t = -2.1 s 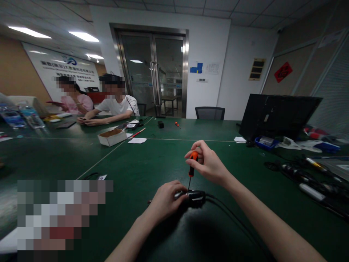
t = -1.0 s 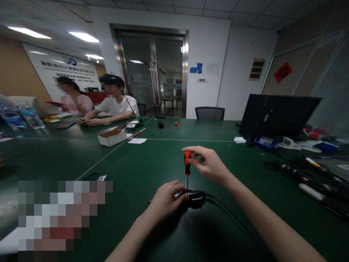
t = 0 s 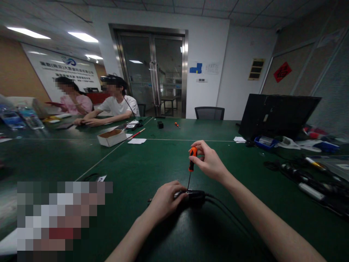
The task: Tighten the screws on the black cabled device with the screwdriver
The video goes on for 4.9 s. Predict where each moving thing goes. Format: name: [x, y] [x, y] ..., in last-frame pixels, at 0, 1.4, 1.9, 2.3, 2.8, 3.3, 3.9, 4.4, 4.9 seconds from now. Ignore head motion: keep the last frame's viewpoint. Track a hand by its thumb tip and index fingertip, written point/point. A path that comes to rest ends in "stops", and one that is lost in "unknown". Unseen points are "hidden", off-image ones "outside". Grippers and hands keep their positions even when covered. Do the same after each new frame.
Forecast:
orange and black screwdriver: [191, 166] [192, 185] [192, 183] [195, 164] [192, 166] [192, 166] [189, 167] [190, 167] [192, 166]
right hand: [190, 158]/[191, 148] [189, 190]/[186, 193] [189, 187]/[186, 188] [195, 162]/[192, 149] [190, 160]/[188, 149] [190, 161]/[188, 150] [189, 163]/[185, 151] [187, 161]/[190, 151] [187, 160]/[192, 150]

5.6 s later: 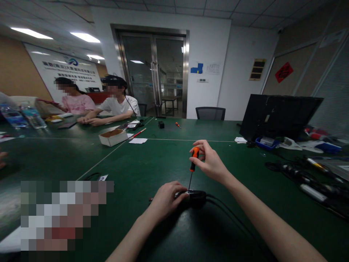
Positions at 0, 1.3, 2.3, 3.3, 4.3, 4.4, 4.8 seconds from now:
orange and black screwdriver: [193, 166] [192, 167] [193, 186] [208, 204] [310, 202] [309, 200] [265, 183]
black and silver cabled device: [185, 196] [185, 197] [184, 196] [190, 208] [289, 190] [289, 188] [292, 186]
left hand: [186, 194]/[188, 195] [187, 194]/[188, 196] [187, 197]/[188, 199] [192, 209]/[190, 198] [182, 194]/[187, 192] stops
right hand: [190, 159]/[193, 148] [189, 164]/[188, 152] [189, 193]/[189, 193] [201, 223]/[203, 210] [294, 194]/[302, 207] [294, 192]/[303, 206] [255, 179]/[256, 175]

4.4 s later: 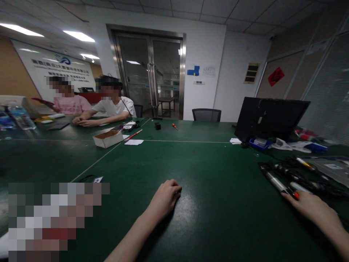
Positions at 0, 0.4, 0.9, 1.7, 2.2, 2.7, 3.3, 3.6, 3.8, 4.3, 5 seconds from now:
orange and black screwdriver: [297, 196] [257, 182] [204, 190] hidden hidden hidden [275, 185] [300, 187] [298, 186] [297, 186] hidden
left hand: [178, 194]/[183, 193] [178, 192]/[183, 194] [179, 190]/[181, 193] [191, 195]/[189, 201] [196, 196]/[192, 201] [198, 197]/[193, 201] [191, 197]/[191, 202] [191, 198]/[191, 203] [192, 199]/[191, 203] stops
right hand: [284, 190]/[293, 203] [248, 178]/[249, 174] [200, 187]/[202, 188] [196, 198]/[192, 197] [196, 197]/[196, 202] [198, 197]/[193, 201] [263, 184]/[260, 186] [286, 183]/[284, 187] [286, 183]/[284, 188] [285, 185]/[284, 187] [285, 183]/[280, 185]

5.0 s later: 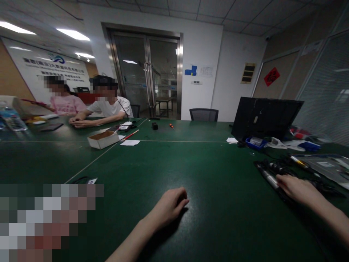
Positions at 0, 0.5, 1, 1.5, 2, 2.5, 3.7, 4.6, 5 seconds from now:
orange and black screwdriver: hidden hidden hidden hidden [245, 189] hidden [194, 161] [183, 173] [183, 174]
black and silver cabled device: [273, 182] [273, 182] [273, 182] [273, 182] [235, 185] [182, 204] [175, 201] stops
left hand: [187, 201]/[187, 204] [187, 201]/[186, 204] [187, 201]/[186, 205] [187, 202]/[186, 205] [187, 202]/[186, 205] [185, 219]/[191, 195] [179, 205]/[178, 200] stops
right hand: [279, 181]/[275, 183] [278, 181]/[275, 183] [275, 181]/[277, 187] [271, 184]/[276, 186] [237, 189]/[237, 187] [187, 214]/[187, 202] [191, 159]/[193, 151] [178, 176]/[179, 169] [179, 177]/[179, 170]

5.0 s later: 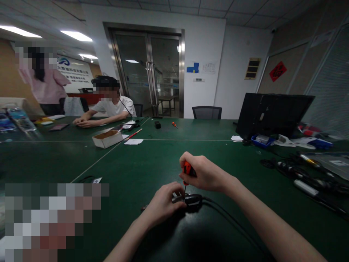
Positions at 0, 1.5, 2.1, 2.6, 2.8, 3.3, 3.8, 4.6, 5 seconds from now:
right hand: [182, 177]/[182, 170] [184, 186]/[176, 177] [181, 183]/[177, 176] [181, 182]/[179, 172] [184, 180]/[179, 170] [182, 178]/[178, 171] [185, 178]/[180, 172] [182, 179]/[179, 171] [184, 178]/[180, 170]

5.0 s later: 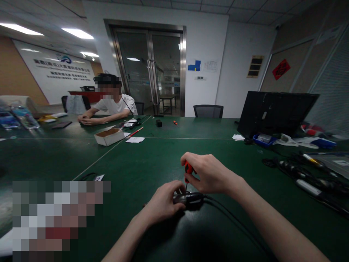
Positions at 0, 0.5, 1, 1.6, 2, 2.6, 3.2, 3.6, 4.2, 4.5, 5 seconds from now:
left hand: [181, 207]/[185, 195] [181, 208]/[186, 195] [182, 206]/[186, 198] [185, 203]/[190, 198] stops
right hand: [186, 176]/[182, 168] [188, 176]/[183, 168] [188, 176]/[184, 167] [190, 174]/[186, 168] [186, 174]/[187, 167] [187, 174]/[185, 164] [189, 172]/[184, 166] [186, 173]/[186, 167] [183, 177]/[189, 169] [190, 171]/[186, 164] [191, 173]/[188, 167]

